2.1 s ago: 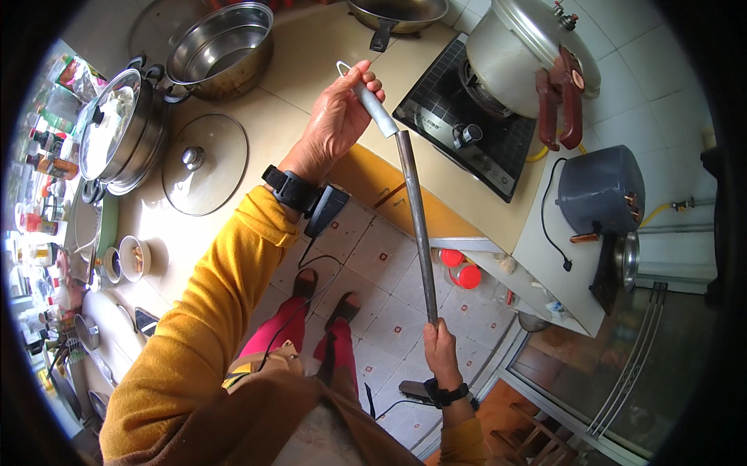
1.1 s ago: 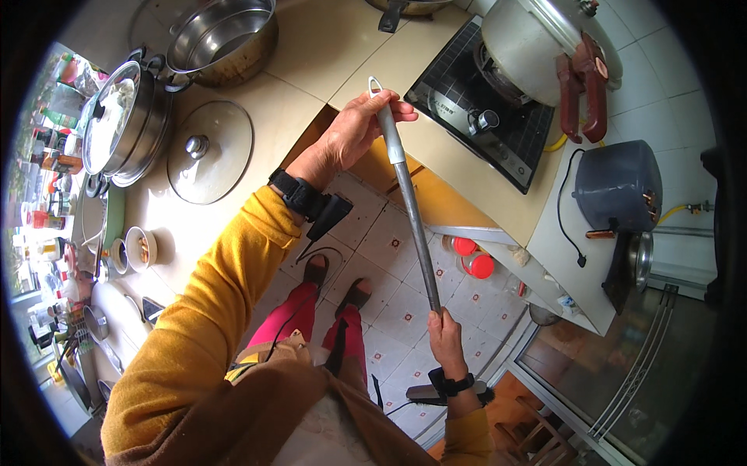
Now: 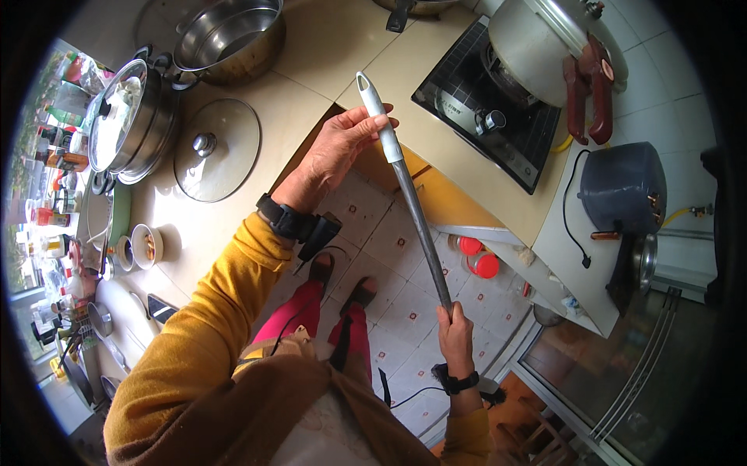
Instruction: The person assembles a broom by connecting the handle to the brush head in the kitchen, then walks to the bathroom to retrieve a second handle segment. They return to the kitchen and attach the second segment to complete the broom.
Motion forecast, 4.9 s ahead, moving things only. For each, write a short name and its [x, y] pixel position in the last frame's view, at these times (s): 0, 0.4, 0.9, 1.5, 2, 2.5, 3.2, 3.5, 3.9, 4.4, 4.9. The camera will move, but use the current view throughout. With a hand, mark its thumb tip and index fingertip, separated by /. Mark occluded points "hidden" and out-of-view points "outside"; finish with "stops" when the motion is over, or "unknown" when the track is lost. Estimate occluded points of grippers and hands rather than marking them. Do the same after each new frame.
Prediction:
broom with metal pole: [439, 280] [437, 286] [434, 332] [445, 419] [448, 454] [439, 465] outside outside outside outside outside
pale plastic handle grip: [381, 119] [372, 119] [398, 164] [492, 335] [524, 406] [531, 431] outside outside outside outside outside
left hand: [385, 118]/[392, 114] [382, 130]/[393, 123] [403, 200]/[421, 176] [479, 369]/[501, 345] [506, 426]/[523, 411] [515, 442]/[517, 440] outside outside outside outside outside
right hand: [439, 308]/[448, 315] [435, 310]/[446, 315] [429, 347]/[439, 352] [429, 414]/[433, 416] [428, 441]/[430, 443] [407, 453]/[407, 455] outside outside outside outside outside

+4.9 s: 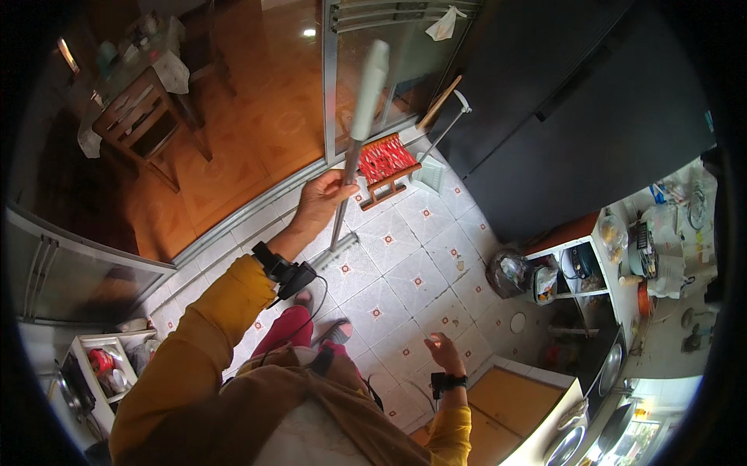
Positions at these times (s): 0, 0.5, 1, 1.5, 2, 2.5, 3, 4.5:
broom with metal pole: [342, 210] [404, 196] [449, 192] [459, 161] [483, 164] [461, 154] [451, 155] [444, 138]
pale plastic handle grip: [370, 91] [443, 104] [447, 112] [449, 102] [511, 115] [472, 110] [446, 115] [421, 130]
left hand: [356, 189]/[357, 178] [416, 170]/[426, 164] [482, 111]/[483, 102] [479, 95]/[480, 91] [454, 86]/[454, 85] [462, 116]/[452, 110] [455, 108]/[443, 100] [459, 126]/[456, 117]
right hand: [425, 339]/[432, 333] [399, 203]/[415, 191] [454, 186]/[461, 187] [456, 164]/[463, 164] [479, 150]/[483, 155] [461, 147]/[462, 144] [457, 148]/[458, 149] [459, 132]/[464, 124]

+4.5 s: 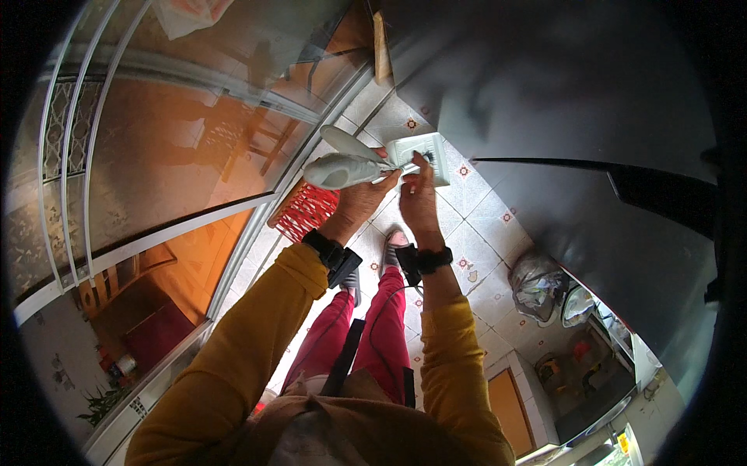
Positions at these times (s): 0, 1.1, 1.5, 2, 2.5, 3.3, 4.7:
broom with metal pole: [392, 167] [397, 167] [401, 162] [386, 164] [400, 170] [416, 180] [416, 180]
pale plastic handle grip: [341, 171] [393, 153] [403, 139] [355, 145] [353, 159] [447, 183] [447, 183]
left hand: [398, 177]/[387, 157] [404, 173]/[394, 154] [409, 169]/[398, 156] [397, 164]/[385, 156] [401, 173]/[369, 136] [273, 299]/[266, 280] [271, 392]/[275, 388]
right hand: [405, 180]/[415, 153] [387, 192]/[442, 144] [397, 188]/[401, 165] [383, 174]/[385, 159] [384, 200]/[405, 170] [440, 284]/[456, 267] [417, 332]/[422, 325]

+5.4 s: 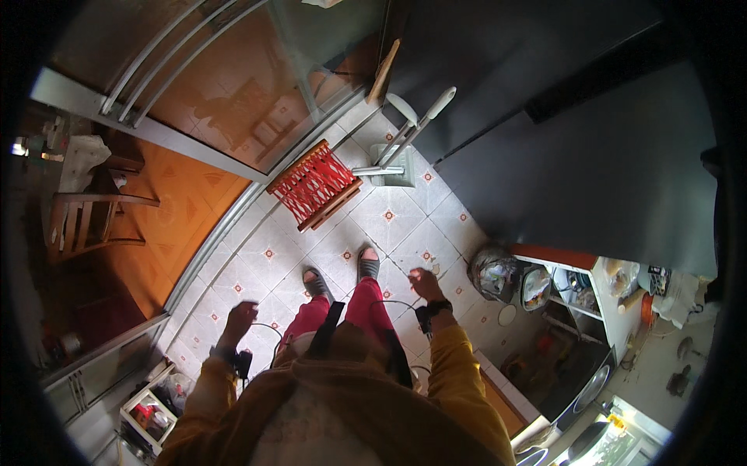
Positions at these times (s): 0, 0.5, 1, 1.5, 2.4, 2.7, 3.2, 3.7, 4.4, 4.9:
broom with metal pole: [405, 143] [405, 143] [408, 132] [412, 129] [405, 132] [412, 132] [400, 129] [402, 132] [404, 142] [407, 145]
pale plastic handle grip: [440, 104] [440, 104] [440, 87] [449, 83] [434, 94] [443, 99] [412, 86] [425, 93] [438, 107] [444, 108]
left hand: [255, 310]/[257, 305] [387, 141]/[390, 125] [399, 128]/[399, 125] [417, 131]/[406, 117] [414, 130]/[401, 115] [417, 131]/[403, 117] [411, 124]/[397, 118] [414, 126]/[397, 116] [386, 152]/[369, 130] [316, 234]/[303, 216]
right hand: [408, 276]/[410, 275] [400, 158]/[411, 146] [400, 137]/[403, 136] [401, 135]/[404, 134] [401, 144]/[406, 136] [399, 137]/[399, 132] [402, 131]/[396, 132] [397, 134]/[397, 128] [406, 157]/[418, 142] [404, 173]/[416, 155]

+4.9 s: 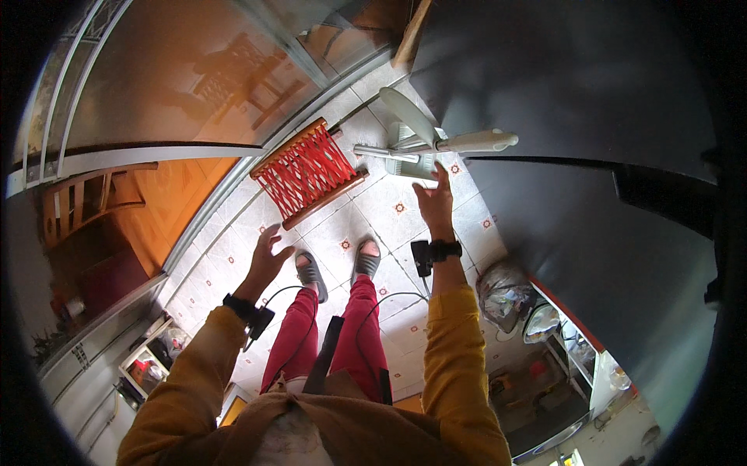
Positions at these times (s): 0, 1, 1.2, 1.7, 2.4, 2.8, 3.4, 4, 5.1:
left hand: [292, 251]/[279, 226] [205, 349]/[210, 348] [205, 361]/[209, 358] [225, 366]/[225, 360] [180, 326]/[182, 324] [116, 259]/[117, 256] [105, 205]/[108, 202] [102, 132]/[105, 128] [122, 28]/[127, 25]
right hand: [414, 187]/[436, 163] [356, 308]/[365, 297] [322, 299]/[329, 289] [287, 252]/[295, 245] [152, 172]/[157, 170] [193, 165]/[198, 168] [181, 78]/[189, 77] [199, 37]/[202, 43] outside

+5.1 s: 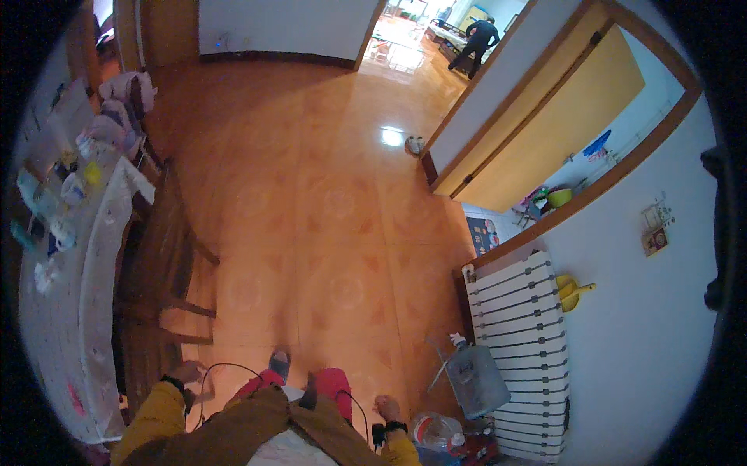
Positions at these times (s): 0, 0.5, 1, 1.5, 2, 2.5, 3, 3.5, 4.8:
left hand: [201, 371]/[207, 369] [284, 293]/[285, 292] [272, 268]/[273, 270] [355, 174]/[355, 175] [347, 178]/[349, 181] [370, 159]/[374, 160] [443, 160]/[440, 164] [456, 158]/[455, 161] [533, 206]/[531, 207]
right hand: [374, 402]/[375, 403] [418, 355]/[416, 359] [433, 268]/[433, 272] [434, 283]/[430, 290] [460, 241]/[458, 246] [468, 225]/[465, 229] [477, 246]/[472, 249] [513, 229]/[512, 234] [537, 281]/[535, 283]

